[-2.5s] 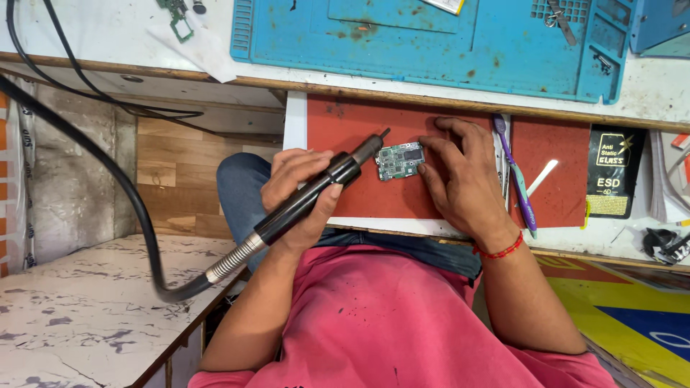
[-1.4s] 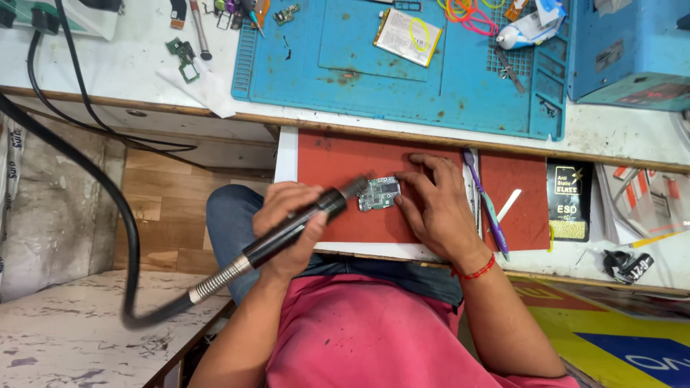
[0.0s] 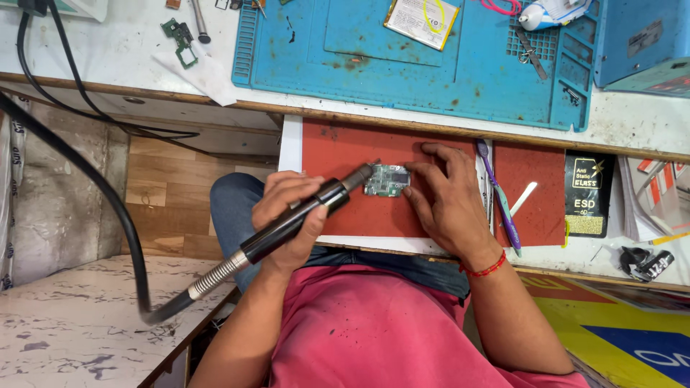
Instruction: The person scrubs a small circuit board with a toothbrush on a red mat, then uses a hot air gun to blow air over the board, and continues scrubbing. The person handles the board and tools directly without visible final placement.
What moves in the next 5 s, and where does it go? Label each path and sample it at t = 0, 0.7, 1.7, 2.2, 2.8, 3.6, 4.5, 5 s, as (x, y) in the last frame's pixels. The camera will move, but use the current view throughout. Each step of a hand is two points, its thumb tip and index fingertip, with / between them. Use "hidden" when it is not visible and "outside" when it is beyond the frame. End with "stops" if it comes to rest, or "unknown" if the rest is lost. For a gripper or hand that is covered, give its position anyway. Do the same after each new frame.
black hot air gun handle: (293, 222) (287, 224) (309, 234) (292, 223) (283, 224) (299, 230) stops

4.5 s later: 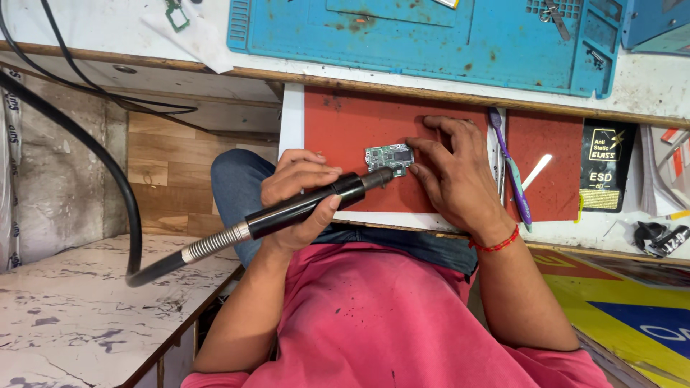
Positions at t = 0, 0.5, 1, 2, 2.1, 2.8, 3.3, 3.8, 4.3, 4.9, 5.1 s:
black hot air gun handle: (305, 207) (309, 211) (299, 200) (304, 212) (299, 208) (298, 202) (295, 198) (306, 210) (307, 218) (289, 215) (288, 214)
left hand: (341, 199)/(335, 178) (343, 199)/(335, 177) (329, 183)/(321, 166) (332, 191)/(322, 172) (330, 187)/(318, 170) (333, 187)/(318, 167) (335, 192)/(322, 169) (340, 198)/(327, 175) (336, 199)/(324, 176) (314, 194)/(303, 178) (319, 193)/(308, 179)
right hand: (414, 168)/(411, 141) (414, 168)/(410, 141) (409, 158)/(403, 129) (407, 160)/(393, 128) stops

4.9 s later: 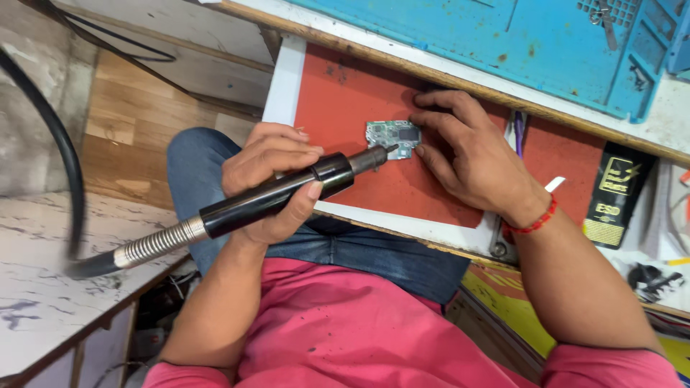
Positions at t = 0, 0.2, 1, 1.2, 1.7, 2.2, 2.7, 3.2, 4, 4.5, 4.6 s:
black hot air gun handle: (277, 196) (276, 194) (267, 183) (272, 186) (273, 184) (282, 203) (294, 204) (285, 188) (311, 202) (282, 203) (274, 192)
small green circuit board: (392, 138) (395, 139) (397, 144) (397, 145) (397, 148) (396, 148) (392, 152) (393, 155) (388, 147) (393, 150) (395, 152)
left hand: (312, 175)/(302, 153) (318, 175)/(307, 156) (312, 167)/(306, 148) (313, 165)/(307, 144) (320, 175)/(312, 153) (319, 186)/(312, 164) (331, 184)/(319, 157) (334, 178)/(321, 154) (350, 195)/(341, 165) (318, 186)/(311, 160) (319, 184)/(314, 160)
right hand: (421, 152)/(413, 115) (422, 152)/(415, 116) (425, 158)/(418, 119) (425, 156)/(417, 118) (423, 162)/(415, 123) (423, 162)/(414, 123) (419, 164)/(414, 130) (421, 165)/(414, 131) (418, 164)/(411, 127) (416, 175)/(410, 123) (413, 180)/(408, 130)

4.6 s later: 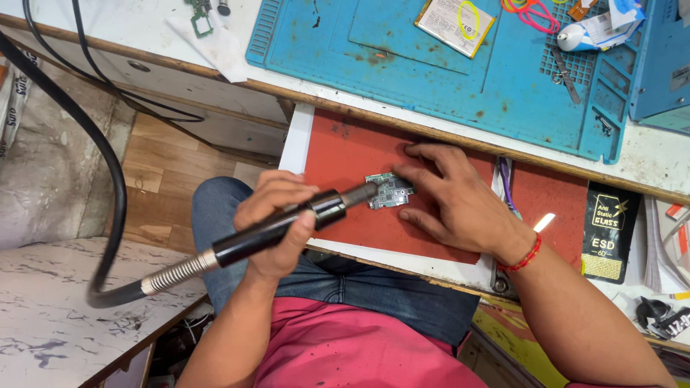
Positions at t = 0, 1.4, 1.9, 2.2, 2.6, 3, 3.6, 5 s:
black hot air gun handle: (279, 230) (282, 234) (293, 233) (285, 226) (286, 229) (304, 224) (301, 233) (277, 222)
left hand: (320, 221)/(315, 200) (316, 215)/(309, 198) (325, 218)/(315, 193) (326, 214)/(315, 188) (326, 216)/(313, 189) (347, 222)/(332, 189) (341, 225)/(330, 198) (314, 203)/(307, 189)
right hand: (407, 215)/(399, 169) (407, 203)/(402, 158) (408, 201)/(405, 157) (415, 196)/(405, 160) stops

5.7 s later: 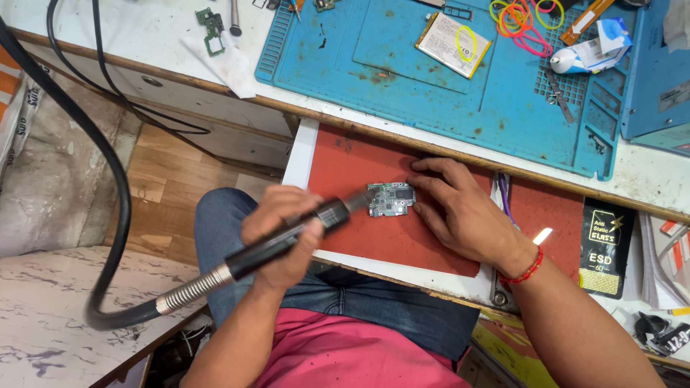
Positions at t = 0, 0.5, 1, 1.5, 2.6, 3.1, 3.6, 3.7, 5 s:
black hot air gun handle: (287, 239) (282, 232) (286, 237) (291, 250) (279, 243) (289, 245) (294, 248) (291, 238) (308, 234)
left hand: (325, 224)/(316, 205) (324, 224)/(317, 207) (324, 228)/(318, 210) (326, 231)/(317, 215) (319, 236)/(311, 217) (326, 236)/(318, 215) (327, 236)/(319, 215) (326, 228)/(318, 207) (342, 235)/(333, 209)
right hand: (417, 209)/(407, 176) (419, 210)/(409, 177) (416, 209)/(407, 176) (415, 210)/(406, 178) (415, 210)/(405, 179) (414, 209)/(405, 177) (415, 209)/(406, 177) (416, 207)/(408, 176) (424, 212)/(428, 182)

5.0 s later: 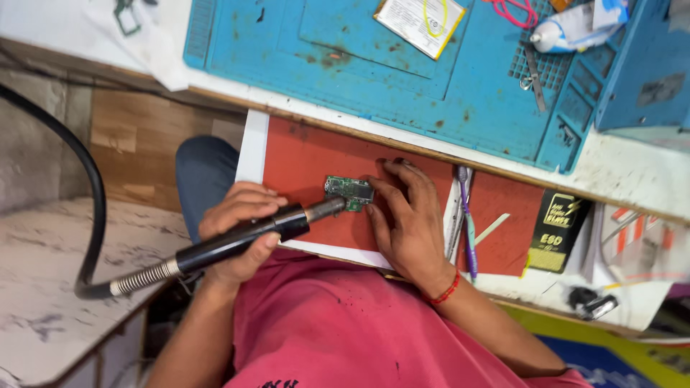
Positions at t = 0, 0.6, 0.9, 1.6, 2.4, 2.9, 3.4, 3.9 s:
black hot air gun handle: (241, 240) (224, 242) (214, 245) (159, 198) outside stops
small green circuit board: (349, 193) (342, 192) (340, 186) (335, 190) (335, 190) (341, 179) stops
purple and green toothbrush: (468, 222) (468, 222) (468, 222) (468, 222) (442, 232) (339, 202) (353, 183) (342, 191)
left hand: (281, 235)/(276, 208) (270, 214)/(268, 192) (274, 226)/(269, 201) (164, 187)/(181, 168) outside (331, 198)/(320, 162) (328, 199)/(312, 161) (327, 197)/(308, 161)
right hand: (371, 207)/(374, 180) (362, 207)/(367, 181) (364, 202)/(364, 176) (356, 220)/(375, 187) (445, 238)/(449, 225) (376, 232)/(353, 191) (387, 224)/(367, 182) (379, 229)/(353, 187)

